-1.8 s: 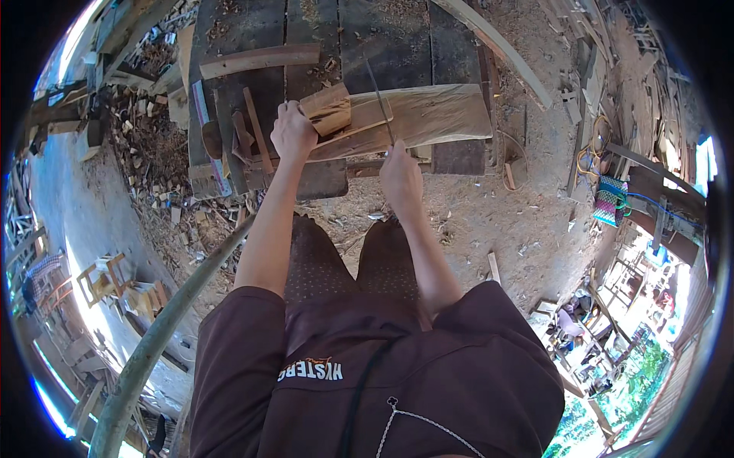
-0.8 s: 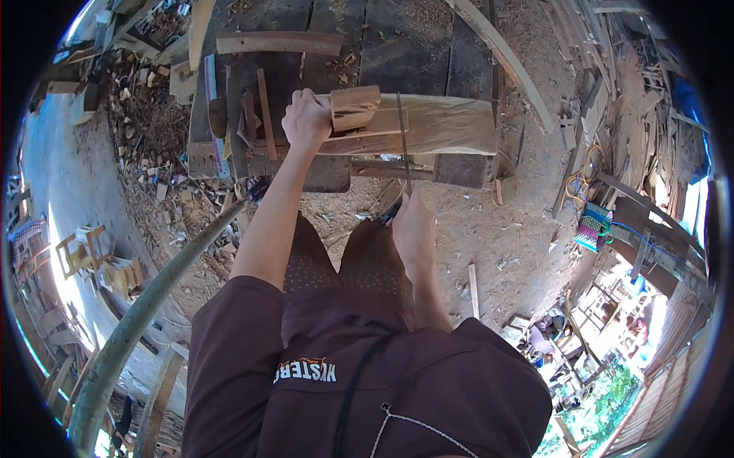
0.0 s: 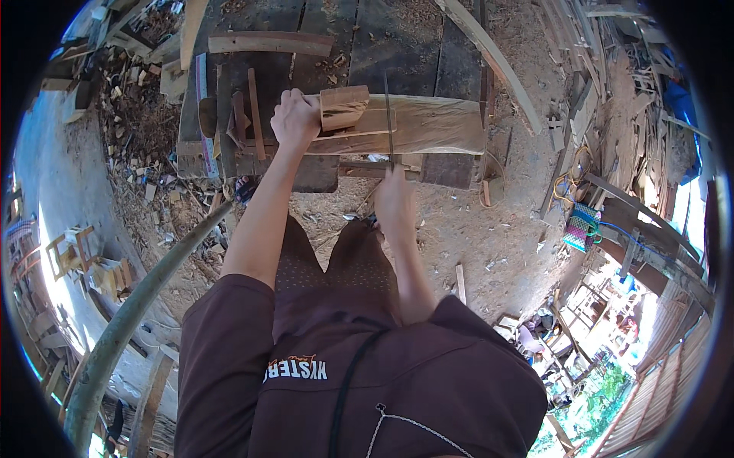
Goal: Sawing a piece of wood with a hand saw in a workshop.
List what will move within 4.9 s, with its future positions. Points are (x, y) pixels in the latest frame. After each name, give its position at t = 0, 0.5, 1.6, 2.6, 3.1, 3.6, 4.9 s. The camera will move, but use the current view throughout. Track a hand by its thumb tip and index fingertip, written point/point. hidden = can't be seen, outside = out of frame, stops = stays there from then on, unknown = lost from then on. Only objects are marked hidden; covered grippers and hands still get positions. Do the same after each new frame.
thin metal hand saw or rasp: (389, 119) (390, 133) (388, 108) (393, 107) (377, 86) (380, 93) (385, 121)
wooden block workpiece with flat base: (346, 112) (345, 113) (342, 108) (335, 108) (329, 98) (335, 101) (347, 111)
left hand: (309, 98)/(301, 101) (309, 99)/(300, 102) (310, 96)/(303, 100) (303, 97)/(299, 98) (297, 105)/(297, 103) (310, 109)/(311, 98) (354, 66)/(341, 80)
right hand: (390, 173)/(393, 177) (391, 185)/(393, 188) (394, 167)/(398, 168) (386, 151)/(389, 158) (383, 128)/(386, 125) (388, 126)/(392, 129) (393, 162)/(394, 161)

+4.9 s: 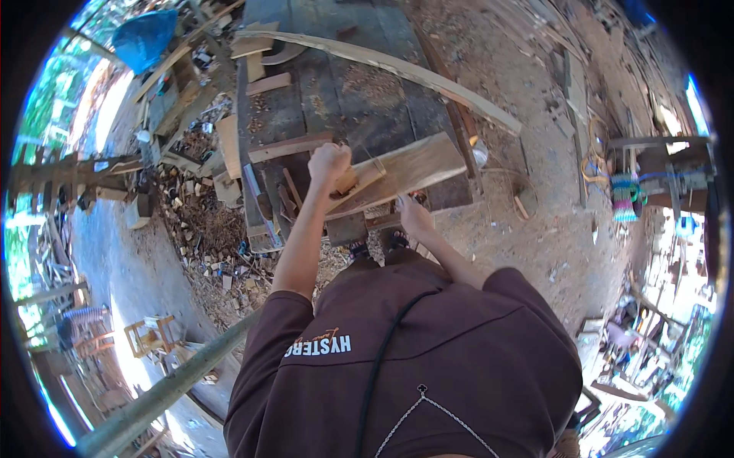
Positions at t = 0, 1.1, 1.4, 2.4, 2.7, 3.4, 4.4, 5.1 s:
thin metal hand saw or rasp: (385, 179) (386, 175) (382, 168) (382, 174) (381, 169) (377, 167) (376, 166) (387, 180)
left hand: (344, 150)/(342, 161) (347, 152)/(341, 161) (355, 150)/(347, 161) (354, 174)/(339, 171) stops

